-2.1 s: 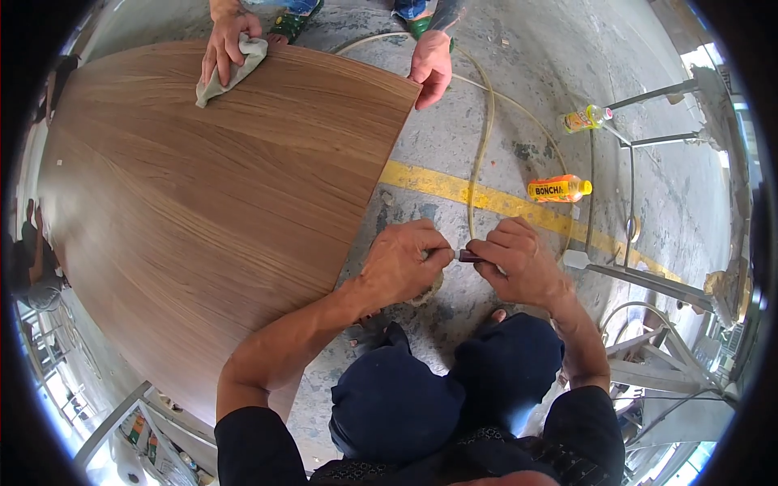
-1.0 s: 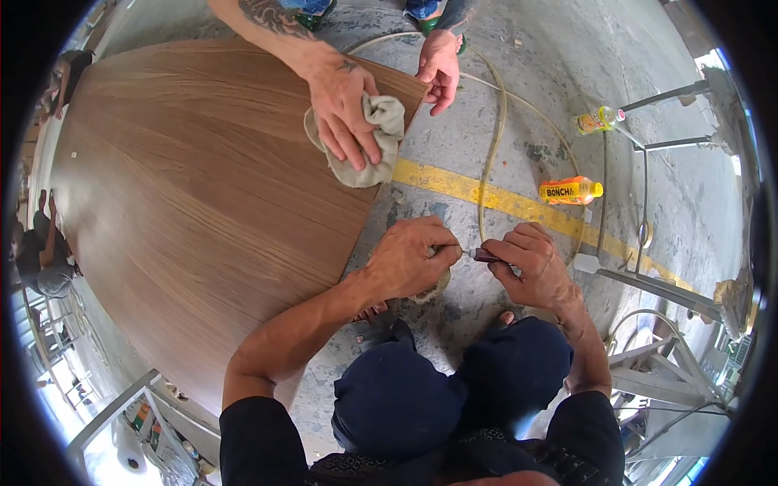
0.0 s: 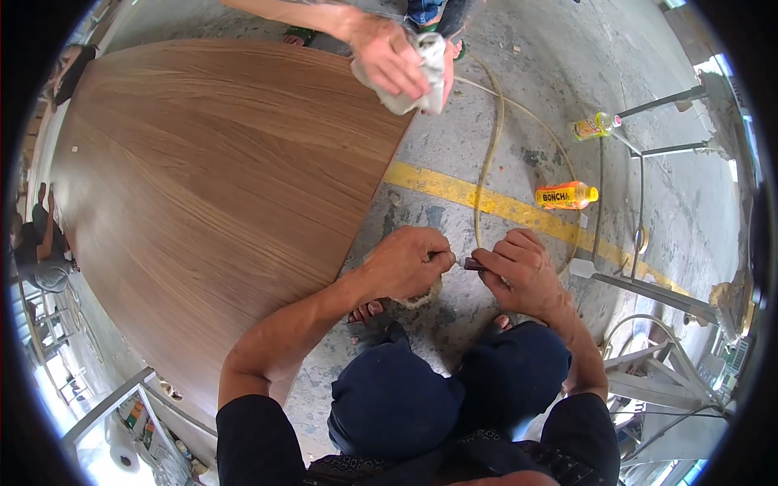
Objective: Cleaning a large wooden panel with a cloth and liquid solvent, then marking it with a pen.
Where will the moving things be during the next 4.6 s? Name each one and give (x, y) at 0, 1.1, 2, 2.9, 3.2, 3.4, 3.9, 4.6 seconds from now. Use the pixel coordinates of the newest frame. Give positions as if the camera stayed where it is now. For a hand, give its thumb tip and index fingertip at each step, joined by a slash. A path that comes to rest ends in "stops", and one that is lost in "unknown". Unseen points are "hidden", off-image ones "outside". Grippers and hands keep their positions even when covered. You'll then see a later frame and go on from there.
small maroon tube with white nozzle: (479, 264) (499, 254) (487, 262) (506, 274) (506, 274) (504, 275) (532, 264) (561, 413)
crumpled beige rag: (421, 293) (272, 312) (330, 299) (357, 141) (361, 132) (367, 113) (372, 112) (299, 224)
left hand: (447, 263)/(441, 262) (257, 288)/(253, 281) (360, 315)/(358, 290) (411, 116)/(404, 113) (413, 106)/(404, 107) (416, 98)/(404, 98) (419, 100)/(410, 101) (319, 220)/(312, 220)
right hand: (490, 271)/(481, 259) (501, 253)/(487, 248) (490, 262)/(477, 257) (510, 273)/(495, 266) (510, 272)/(495, 267) (512, 274)/(496, 267) (537, 268)/(518, 262) (570, 406)/(551, 399)

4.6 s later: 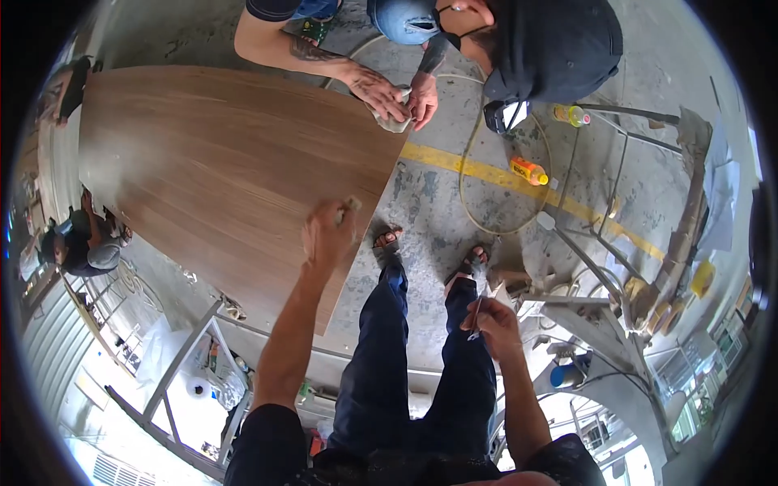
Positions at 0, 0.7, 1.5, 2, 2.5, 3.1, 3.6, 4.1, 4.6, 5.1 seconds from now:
small maroon tube with white nozzle: (475, 318) (449, 351) (456, 347) (458, 349) (463, 351) (466, 353) (483, 357) (490, 356) (469, 271) (505, 213)
crumpled beige rag: (343, 211) (375, 114) (375, 122) (366, 120) (363, 120) (372, 131) (355, 203) (331, 311) (429, 301) (476, 251)
left hand: (353, 209)/(349, 208) (409, 116)/(409, 114) (407, 121)/(406, 118) (400, 114)/(396, 107) (391, 101)/(382, 99) (407, 118)/(400, 113) (392, 175)/(388, 164) (349, 275)/(346, 267) (439, 275)/(441, 268) (474, 227)/(472, 217)
right hand: (479, 315)/(472, 309) (450, 351)/(442, 346) (460, 347)/(449, 341) (461, 350)/(450, 345) (464, 351)/(453, 345) (469, 355)/(459, 348) (486, 355)/(475, 349) (495, 344)/(490, 335) (464, 276)/(460, 268) (510, 228)/(505, 222)

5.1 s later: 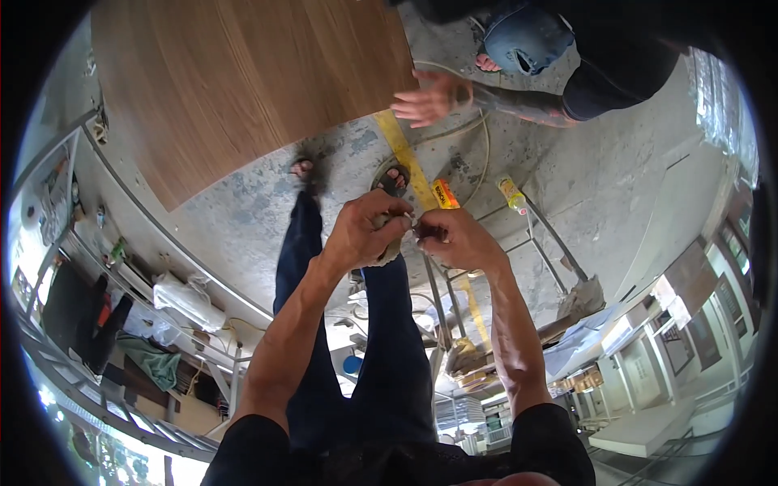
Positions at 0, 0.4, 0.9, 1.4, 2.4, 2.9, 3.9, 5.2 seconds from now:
small maroon tube with white nozzle: (428, 231) (435, 243) (496, 188) (515, 54) (439, 74) stops
crumpled beige rag: (387, 244) (378, 260) (452, 253) (543, 188) (434, 112) stops
left hand: (401, 225)/(405, 215) (393, 231)/(395, 228) (439, 215)/(447, 223) (514, 160)/(534, 170) (422, 101)/(427, 102) (416, 105)/(422, 105) stops
right hand: (424, 246)/(422, 237) (450, 253)/(436, 229) (477, 202)/(466, 189) (510, 67)/(497, 64) (435, 84)/(423, 75) (432, 88)/(422, 78) stops

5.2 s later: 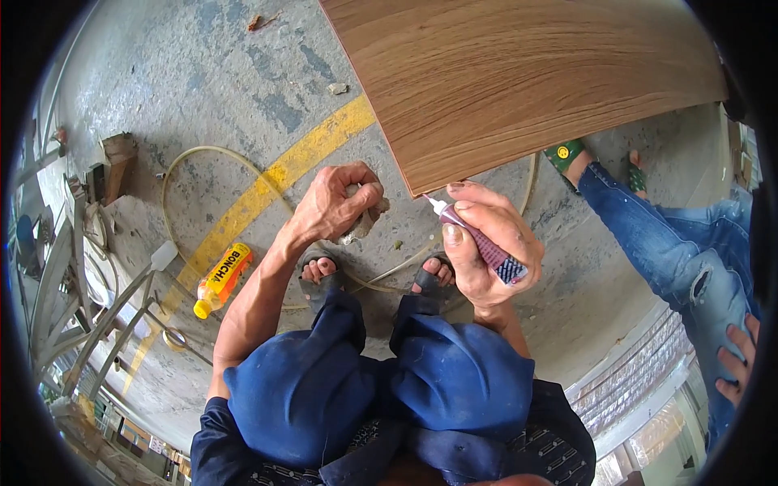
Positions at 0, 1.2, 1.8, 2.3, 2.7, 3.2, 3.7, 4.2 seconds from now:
small maroon tube with white nozzle: (481, 243) (487, 237) (488, 239) (500, 233) (498, 233) (480, 240) stops
right hand: (449, 225)/(470, 204) (462, 218)/(482, 199) (460, 220)/(480, 202) (476, 213)/(493, 194) (474, 213)/(494, 194) (453, 219)/(471, 203) stops

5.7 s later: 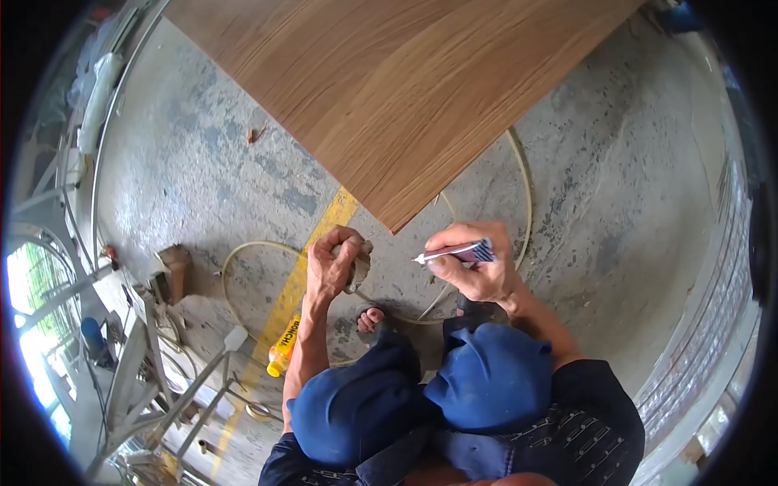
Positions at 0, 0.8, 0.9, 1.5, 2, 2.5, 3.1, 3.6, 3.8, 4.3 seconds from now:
small maroon tube with white nozzle: (457, 253) (497, 432) (519, 485) hidden hidden hidden hidden hidden hidden hidden
crumpled beige rag: (357, 266) (374, 467) outside hidden hidden hidden hidden hidden hidden hidden
left hand: (359, 238)/(364, 246) (384, 427)/(400, 425) (391, 482)/(408, 474) unknown
right hand: (435, 259)/(436, 247) (454, 457)/(450, 419) outside/(470, 477) unknown

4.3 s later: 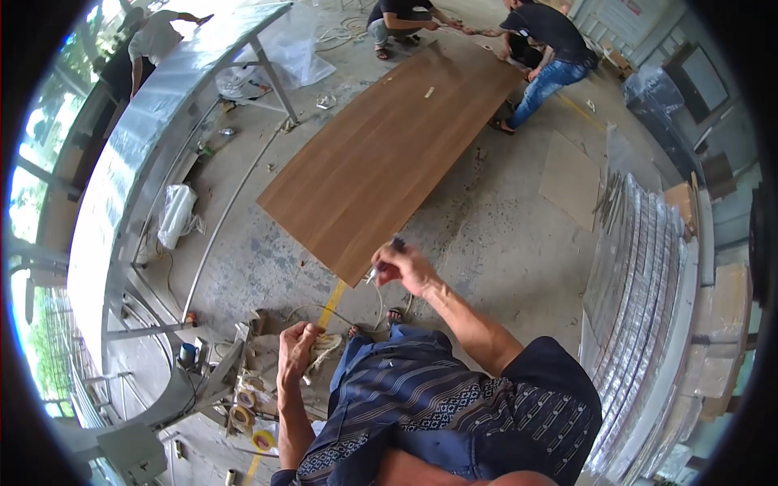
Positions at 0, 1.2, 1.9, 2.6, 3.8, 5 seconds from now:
small maroon tube with white nozzle: (385, 259) (395, 277) (456, 310) (464, 315) hidden (449, 347)
crumpled beige rag: (320, 350) (308, 365) (296, 385) (297, 387) (304, 374) (277, 359)
left hand: (316, 324)/(323, 332) (285, 347)/(304, 347) (286, 373)/(290, 367) (276, 370)/(291, 372) (290, 365)/(296, 364) (263, 339)/(271, 336)
right hand: (384, 248)/(378, 260) (386, 275)/(388, 283) (449, 304)/(453, 313) (456, 308)/(460, 317) (463, 346)/(463, 348) (439, 354)/(448, 356)

